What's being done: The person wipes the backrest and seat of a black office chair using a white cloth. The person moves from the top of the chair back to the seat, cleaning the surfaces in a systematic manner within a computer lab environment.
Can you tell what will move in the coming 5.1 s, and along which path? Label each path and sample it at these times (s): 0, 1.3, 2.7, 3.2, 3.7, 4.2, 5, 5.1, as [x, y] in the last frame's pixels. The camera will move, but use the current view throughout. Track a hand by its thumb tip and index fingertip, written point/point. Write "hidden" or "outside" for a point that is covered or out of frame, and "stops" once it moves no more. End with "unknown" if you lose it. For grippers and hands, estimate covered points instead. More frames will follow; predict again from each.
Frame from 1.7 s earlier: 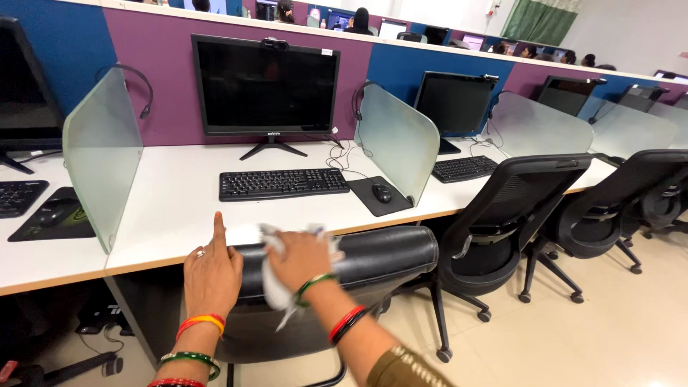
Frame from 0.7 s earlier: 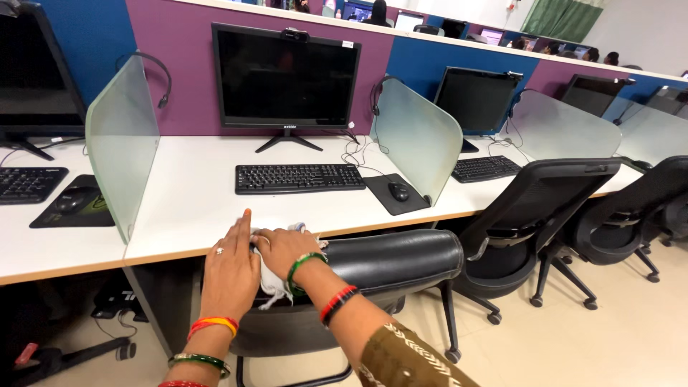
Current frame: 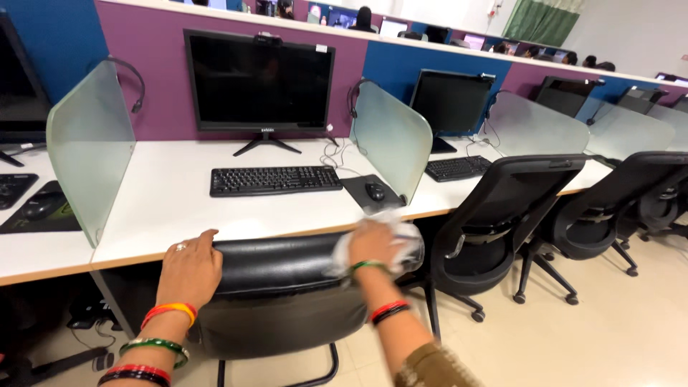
white cloth: [376, 245] [379, 257] [281, 259] [285, 258] [285, 255] [392, 245] [392, 240] [379, 240]
left hand: [214, 249]/[212, 234] [205, 249]/[204, 236] [190, 226]/[194, 219] [195, 220]/[199, 231] [237, 236]/[223, 236] [238, 242]/[231, 238] [246, 234]/[234, 237] [246, 235]/[233, 237]
right hand: [345, 226]/[350, 226] [364, 246]/[364, 228] [257, 230]/[263, 233] [271, 248]/[272, 226] [261, 248]/[263, 237] [384, 226]/[387, 217] [385, 222]/[386, 217] [358, 220]/[361, 225]

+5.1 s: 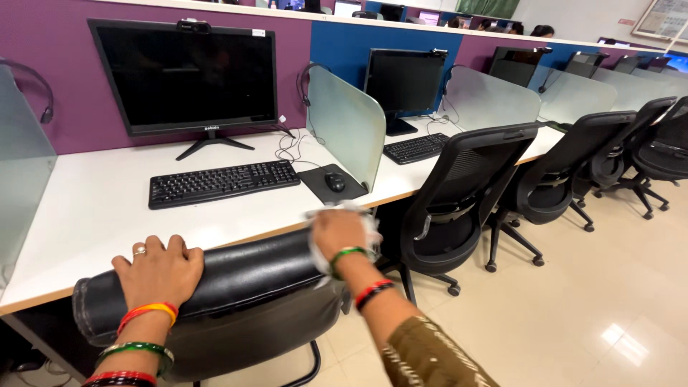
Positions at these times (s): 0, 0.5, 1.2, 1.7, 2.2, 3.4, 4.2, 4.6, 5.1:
white cloth: [342, 236] [323, 247] [104, 283] [241, 266] [329, 247] [310, 258] [312, 249] [197, 277] [321, 238]
left hand: [189, 251]/[176, 255] [133, 263]/[145, 255] [53, 261]/[51, 247] [183, 250]/[179, 236] [225, 251]/[217, 253] [219, 261]/[213, 262] [173, 261]/[169, 265] [133, 257]/[135, 236] [138, 257]/[139, 264]
right hand: [316, 218]/[321, 222] [303, 226]/[305, 219] [65, 315]/[57, 279] [221, 276]/[218, 244] [294, 233]/[298, 228] [290, 255]/[284, 230] [290, 232]/[296, 226] [150, 269]/[153, 254] [299, 220]/[309, 221]

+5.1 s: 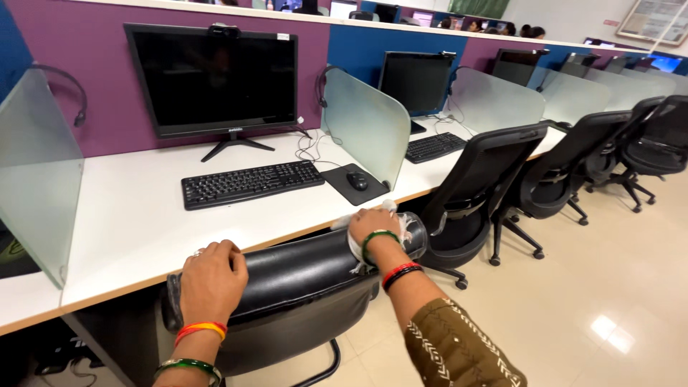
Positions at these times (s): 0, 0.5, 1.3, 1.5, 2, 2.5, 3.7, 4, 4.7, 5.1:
white cloth: [372, 231] [275, 265] [307, 276] [311, 275] [342, 261] [242, 288] [327, 263] [379, 237] [382, 232] [386, 234]
left hand: [233, 252]/[231, 257] [232, 249]/[227, 230] [239, 253]/[240, 247] [298, 244]/[287, 232] [357, 245]/[342, 233] [250, 259]/[227, 249] [345, 243]/[329, 244] [401, 221]/[384, 214] [401, 227]/[397, 218] [378, 227]/[375, 206]
right hand: [354, 215]/[358, 216] [244, 253]/[243, 248] [281, 284]/[282, 252] [335, 227]/[324, 211] [368, 226]/[366, 228] [326, 235]/[328, 244] [378, 218]/[377, 218] [396, 208]/[396, 204] [398, 203]/[388, 216] [372, 206]/[374, 187]

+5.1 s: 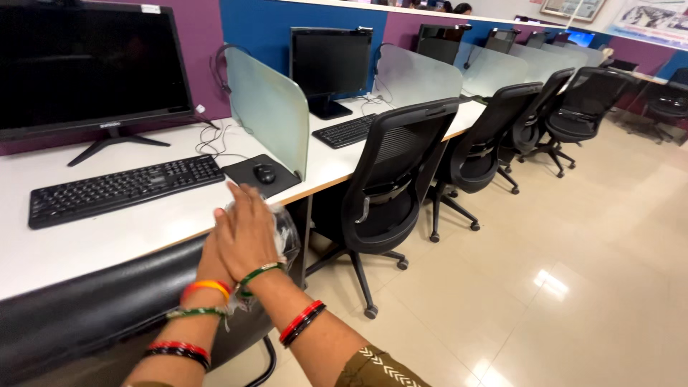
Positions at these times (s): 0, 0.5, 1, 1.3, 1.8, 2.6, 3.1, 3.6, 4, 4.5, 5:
white cloth: [256, 239] [267, 231] [111, 279] [258, 241] [143, 283] [223, 261] [302, 223] [118, 289] [108, 286] [293, 222] [72, 313]
left hand: [251, 231]/[248, 205] [72, 264]/[63, 280] [28, 284]/[22, 308] [23, 285]/[23, 308] [22, 288]/[25, 311] [13, 297]/[14, 317] [13, 290]/[15, 315] [0, 295]/outside [7, 292]/[10, 315] [13, 292]/[12, 316] outside/[13, 302]
right hand: [220, 209]/[233, 184] [211, 224]/[230, 197] [32, 284]/[47, 265] [209, 228]/[221, 222] [81, 286]/[90, 272] [172, 264]/[173, 251] [269, 210]/[278, 207] [44, 286]/[59, 286] [46, 330]/[21, 293] [283, 230]/[285, 209] outside/[19, 312]

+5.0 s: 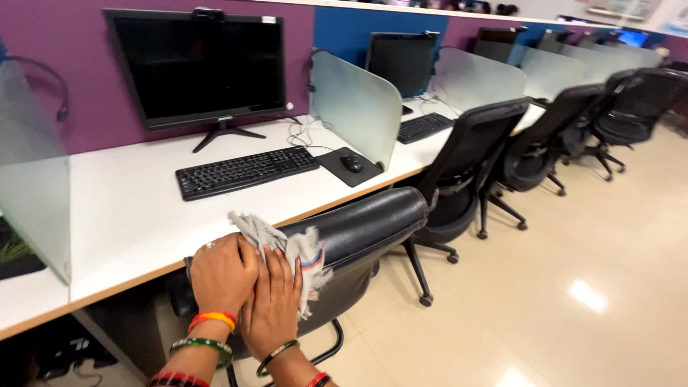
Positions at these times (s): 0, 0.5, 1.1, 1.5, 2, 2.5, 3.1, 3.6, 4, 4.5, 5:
white cloth: [288, 254] [357, 225] [392, 211] [390, 206] [382, 218] [382, 227] [373, 230] [373, 237] [391, 231] [363, 257] [382, 228]
left hand: [243, 239]/[242, 247] [250, 239]/[246, 241] [326, 220]/[314, 227] [390, 206]/[369, 198] [395, 200]/[374, 210] [395, 193]/[382, 207] [379, 189]/[367, 203] [381, 177]/[372, 192] stops
right hand: [250, 286]/[260, 250] [340, 231]/[341, 209] [378, 208]/[377, 193] [389, 202]/[387, 187] [391, 205]/[376, 207] [383, 209]/[370, 208] [374, 213]/[361, 213] [376, 221]/[367, 221] [395, 218]/[383, 215] [360, 240]/[347, 245] [384, 220]/[371, 213]

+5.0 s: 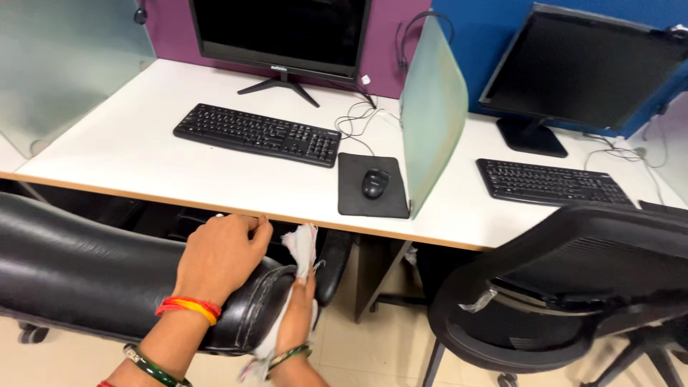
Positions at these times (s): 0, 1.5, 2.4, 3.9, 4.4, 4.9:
white cloth: [292, 288] [309, 295] [303, 287] [298, 287] [271, 291] [85, 281]
left hand: [266, 221]/[258, 233] [270, 216]/[262, 231] [271, 218]/[266, 229] [269, 219]/[263, 234] [246, 238]/[251, 243] outside/[7, 239]
right hand: [300, 279]/[304, 258] [317, 274]/[309, 275] [313, 268]/[304, 264] [307, 279]/[312, 261] [274, 272]/[276, 244] outside/[19, 217]

